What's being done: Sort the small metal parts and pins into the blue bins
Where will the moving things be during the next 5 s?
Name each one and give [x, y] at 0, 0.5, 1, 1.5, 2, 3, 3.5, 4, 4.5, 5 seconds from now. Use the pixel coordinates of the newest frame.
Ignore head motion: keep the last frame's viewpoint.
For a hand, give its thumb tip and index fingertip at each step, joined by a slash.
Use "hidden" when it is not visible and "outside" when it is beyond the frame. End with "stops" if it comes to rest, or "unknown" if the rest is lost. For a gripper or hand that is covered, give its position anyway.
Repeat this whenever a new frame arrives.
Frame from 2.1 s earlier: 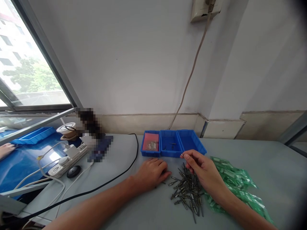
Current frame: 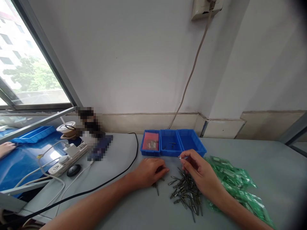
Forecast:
right hand: [182, 158]/[181, 160] [182, 157]/[180, 159] [185, 155]/[180, 158] [181, 161]/[180, 164] [184, 153]/[180, 158] [181, 155]/[183, 164] [182, 154]/[183, 163] [180, 155]/[182, 164] [177, 159]/[182, 164] [180, 157]/[180, 167]

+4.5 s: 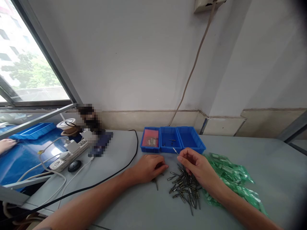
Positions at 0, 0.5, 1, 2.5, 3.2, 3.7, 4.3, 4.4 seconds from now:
small steel pin: [177, 152] [176, 152] [172, 156] hidden hidden hidden hidden hidden
small steel pin: [174, 174] [174, 174] [174, 174] [174, 174] [176, 168] [176, 167] [180, 155] [181, 155]
right hand: [177, 155]/[181, 160] [179, 153]/[180, 163] [176, 159]/[180, 163] [177, 168]/[178, 172] [178, 166]/[180, 171] [180, 167]/[181, 173] [182, 155]/[184, 162] [182, 155]/[186, 163]

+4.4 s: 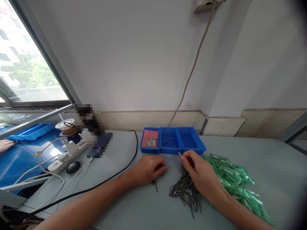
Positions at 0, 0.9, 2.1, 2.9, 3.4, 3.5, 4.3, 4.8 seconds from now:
small steel pin: [181, 156] [180, 155] [179, 160] [180, 162] [177, 157] [177, 158] [179, 155] [179, 155]
right hand: [183, 156]/[186, 164] [181, 157]/[187, 165] [179, 161]/[186, 168] [178, 162]/[182, 169] [181, 160]/[173, 160] [181, 159]/[173, 159] [183, 156]/[177, 157] [180, 156]/[183, 161]

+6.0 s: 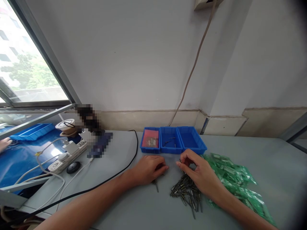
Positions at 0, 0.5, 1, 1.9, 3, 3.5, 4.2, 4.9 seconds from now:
small steel pin: [181, 161] [182, 161] [182, 159] [183, 153] [179, 156] [182, 152] stops
right hand: [179, 161]/[184, 166] [180, 160]/[187, 166] [181, 158]/[186, 165] [184, 154]/[178, 156] [180, 157]/[180, 158] [183, 154]/[179, 155] stops

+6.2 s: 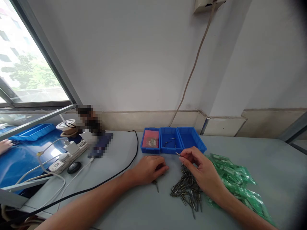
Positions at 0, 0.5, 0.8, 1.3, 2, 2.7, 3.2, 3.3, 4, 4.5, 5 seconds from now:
small steel pin: [179, 155] [183, 151] [182, 152] [177, 156] [183, 151] [179, 155] [184, 151] [184, 150] [182, 148] [173, 143] [173, 143]
right hand: [181, 156]/[181, 158] [184, 151]/[180, 155] [183, 153]/[181, 156] [181, 158]/[180, 160] [185, 150]/[181, 156] [181, 157]/[181, 159] [186, 149]/[185, 159] [186, 149]/[184, 157] [183, 149]/[183, 156] [176, 163]/[177, 162] [175, 176]/[178, 181]

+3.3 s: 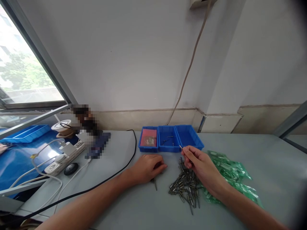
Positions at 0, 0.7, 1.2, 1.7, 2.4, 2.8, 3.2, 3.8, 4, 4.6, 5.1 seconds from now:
small steel pin: [182, 148] [179, 146] [170, 141] stops
small steel pin: hidden hidden hidden hidden [174, 166] [175, 159] [177, 156] [180, 152] stops
right hand: [183, 147]/[182, 155] [180, 147]/[180, 154] [173, 161]/[175, 160] [173, 173]/[176, 178] [176, 166]/[176, 171] [177, 160]/[172, 160] [180, 155]/[175, 158] [182, 150]/[178, 152] [183, 150]/[178, 151] stops

